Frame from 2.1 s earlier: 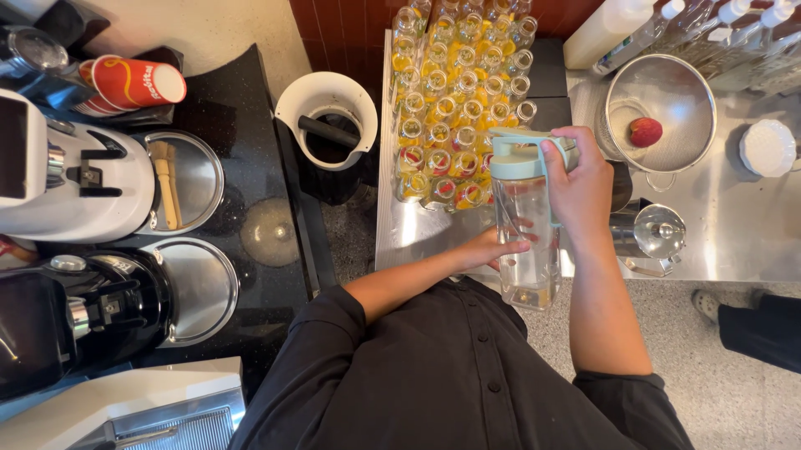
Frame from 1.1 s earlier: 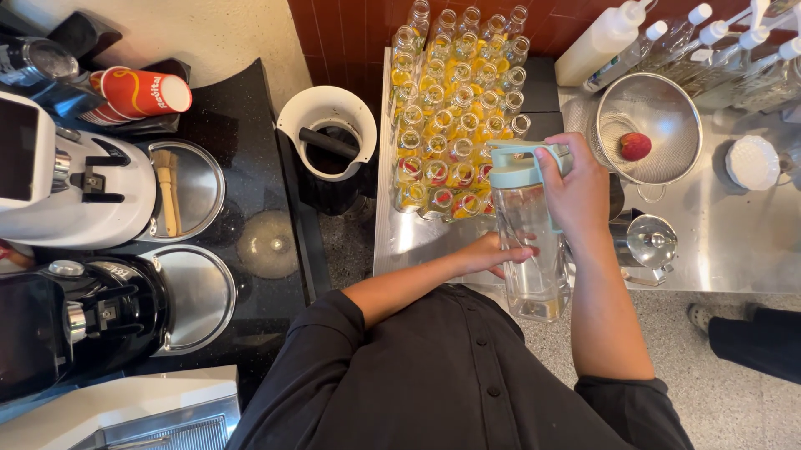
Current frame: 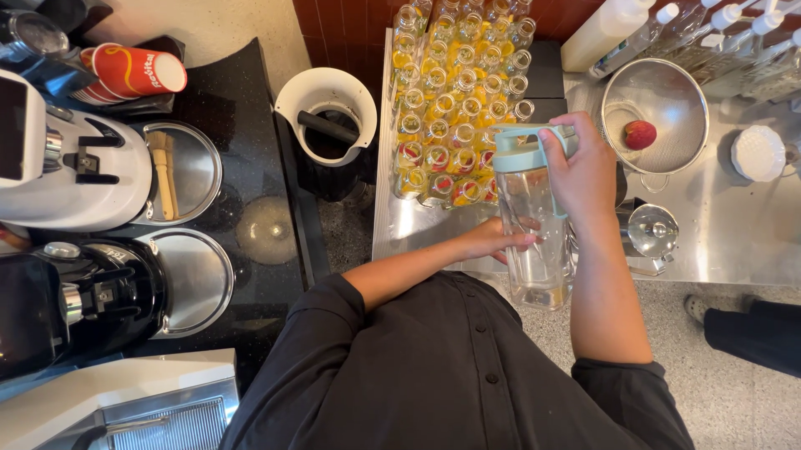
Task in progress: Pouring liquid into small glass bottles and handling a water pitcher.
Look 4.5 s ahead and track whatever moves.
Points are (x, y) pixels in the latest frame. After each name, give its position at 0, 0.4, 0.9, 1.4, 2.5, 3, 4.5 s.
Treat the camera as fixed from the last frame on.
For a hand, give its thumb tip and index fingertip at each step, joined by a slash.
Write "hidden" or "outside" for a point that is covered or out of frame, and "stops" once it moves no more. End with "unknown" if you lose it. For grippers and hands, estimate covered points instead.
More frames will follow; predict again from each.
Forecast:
clear pitcher with mint-green lid: (533, 214) (533, 213) (533, 213) (531, 210) (509, 202) (510, 202) (515, 200)
left hand: (535, 235)/(535, 235) (534, 236)/(536, 233) (535, 235)/(537, 229) (532, 235)/(531, 230) (510, 220)/(512, 214) (512, 219)/(518, 214) (521, 217)/(524, 212)
right hand: (542, 134)/(553, 124) (542, 132)/(552, 124) (541, 132)/(550, 122) (542, 133)/(553, 117) (501, 121)/(516, 109) (495, 124)/(513, 111) (493, 118)/(512, 104)

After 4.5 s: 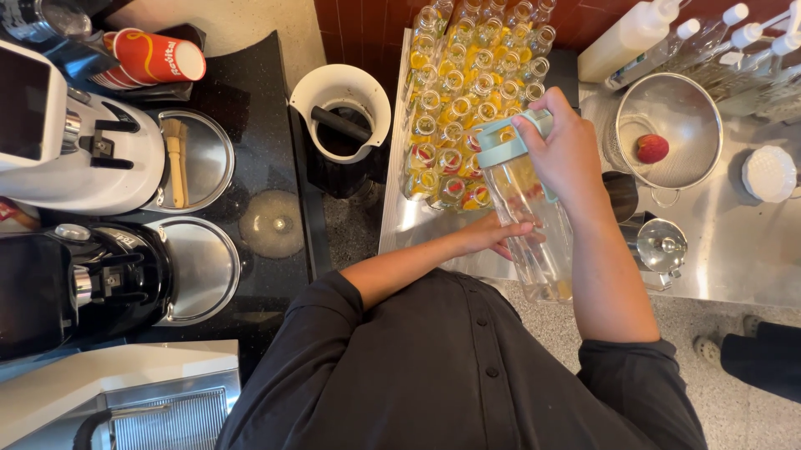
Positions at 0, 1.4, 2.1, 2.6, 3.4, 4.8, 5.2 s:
clear pitcher with mint-green lid: (528, 207) (526, 207) (526, 205) (524, 205) (522, 205) (515, 198) (506, 193)
left hand: (532, 225)/(534, 222) (528, 220)/(523, 212) (528, 220)/(525, 213) (527, 221)/(523, 216) (522, 221)/(534, 221) (513, 221)/(511, 223) (506, 214)/(508, 222)
right hand: (514, 125)/(533, 113) (509, 120)/(524, 109) (507, 120)/(521, 108) (506, 119)/(521, 109) (505, 119)/(522, 110) (515, 119)/(532, 98) (498, 111)/(512, 95)

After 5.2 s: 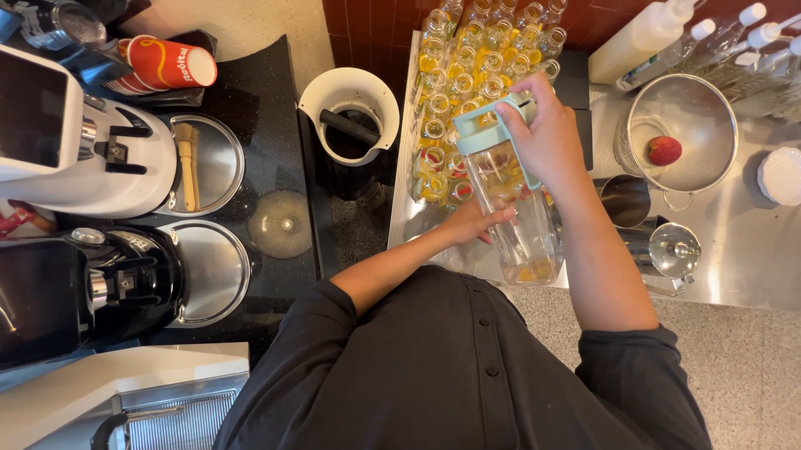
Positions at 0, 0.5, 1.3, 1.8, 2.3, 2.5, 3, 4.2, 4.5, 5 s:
left hand: (510, 214)/(512, 222) (506, 213)/(511, 213) (508, 214)/(520, 208) (509, 214)/(518, 207) (482, 192)/(474, 174) (484, 193)/(470, 170) (488, 195)/(461, 161) stops
right hand: (501, 110)/(515, 94) (489, 113)/(504, 99) (485, 112)/(500, 102) stops

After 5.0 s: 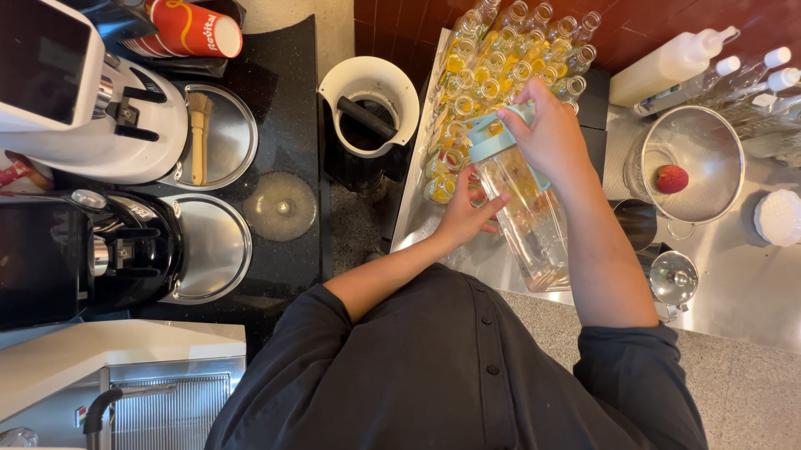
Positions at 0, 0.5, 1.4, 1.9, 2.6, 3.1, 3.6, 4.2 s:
clear pitcher with mint-green lid: (522, 200) (522, 201) (520, 199) (557, 192) (597, 205) (603, 223) (595, 229) (590, 222)
left hand: (503, 199)/(476, 166) (502, 200)/(474, 167) (501, 198)/(472, 165) (541, 211)/(518, 165) (582, 224)/(575, 201) (585, 235)/(581, 218) (599, 228)/(564, 222) (589, 221)/(565, 226)
right hand: (503, 116)/(521, 107) (502, 115)/(520, 108) (506, 118)/(517, 98) (614, 107)/(631, 88) (675, 128)/(692, 118) (693, 174)/(719, 153) (663, 164)/(683, 149) (651, 151)/(664, 142)

